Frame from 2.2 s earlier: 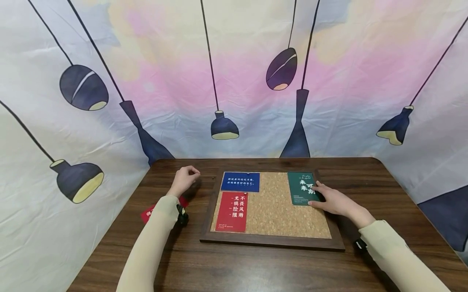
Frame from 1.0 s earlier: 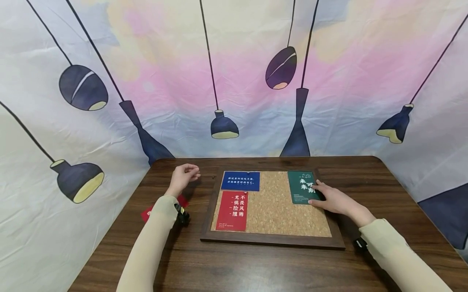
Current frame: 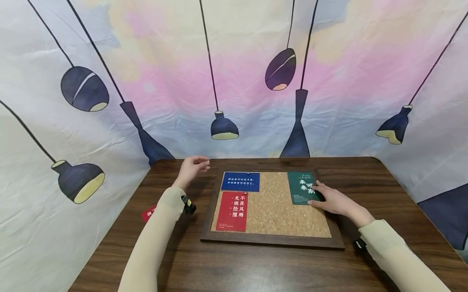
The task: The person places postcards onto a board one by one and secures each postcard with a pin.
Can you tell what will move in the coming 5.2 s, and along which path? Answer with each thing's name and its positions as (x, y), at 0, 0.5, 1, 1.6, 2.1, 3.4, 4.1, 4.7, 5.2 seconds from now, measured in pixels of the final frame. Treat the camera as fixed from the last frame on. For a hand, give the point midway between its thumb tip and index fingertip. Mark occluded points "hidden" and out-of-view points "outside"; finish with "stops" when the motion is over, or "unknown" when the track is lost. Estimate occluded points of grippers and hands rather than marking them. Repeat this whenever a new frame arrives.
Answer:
small metal pin: (209, 161) (227, 155) (243, 155) (263, 155) (281, 156) (295, 173) (298, 177) hidden hidden
left hand: (202, 161) (221, 156) (238, 156) (258, 156) (275, 156) (290, 173) (293, 177) (291, 179) (287, 179)

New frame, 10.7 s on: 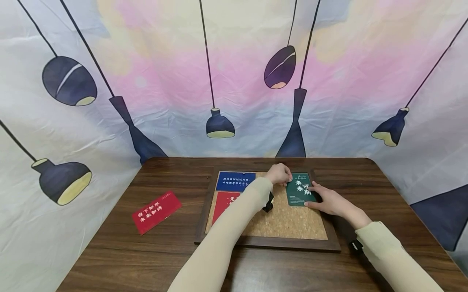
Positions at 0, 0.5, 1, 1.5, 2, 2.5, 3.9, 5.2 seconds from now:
left hand: (286, 180) (286, 181) (286, 180) (283, 177) (273, 175) (244, 163) (153, 180) (148, 206)

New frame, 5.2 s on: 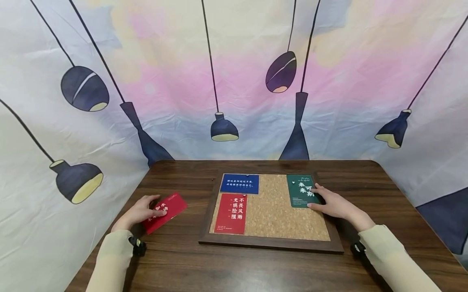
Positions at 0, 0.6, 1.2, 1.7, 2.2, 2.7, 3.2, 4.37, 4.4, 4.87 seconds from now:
red postcard with two horizontal lines of white text: (164, 213) (163, 213) (162, 212) (162, 209) (158, 201) (156, 197) (162, 188) (194, 175) (195, 175) (207, 170)
left hand: (155, 206) (142, 215) (141, 217) (140, 213) (135, 204) (135, 200) (140, 190) (173, 174) (174, 174) (187, 167)

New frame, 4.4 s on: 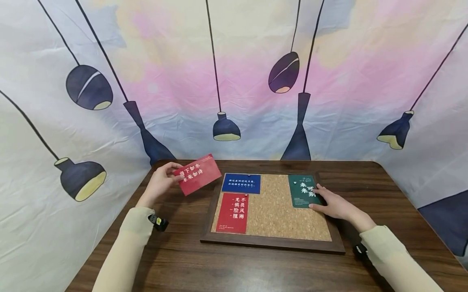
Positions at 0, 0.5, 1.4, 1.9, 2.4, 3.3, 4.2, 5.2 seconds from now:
red postcard with two horizontal lines of white text: (197, 174) (209, 169) (241, 177) (258, 190) (266, 196) (274, 206) (272, 212) (271, 213)
left hand: (177, 173) (189, 166) (222, 173) (240, 182) (248, 187) (255, 195) (254, 201) (254, 204)

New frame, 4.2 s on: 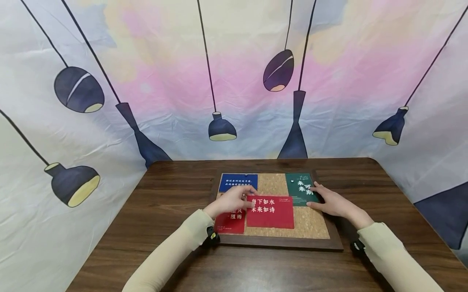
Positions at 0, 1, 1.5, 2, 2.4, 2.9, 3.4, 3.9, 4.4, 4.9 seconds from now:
left hand: (252, 201) (251, 204) (251, 205) (251, 206) (252, 206) (252, 206) (252, 206) (251, 207) (250, 208) (231, 198)
right hand: (303, 197) (303, 197) (302, 198) (291, 209) (286, 233) (285, 247) (285, 245) (281, 235) stops

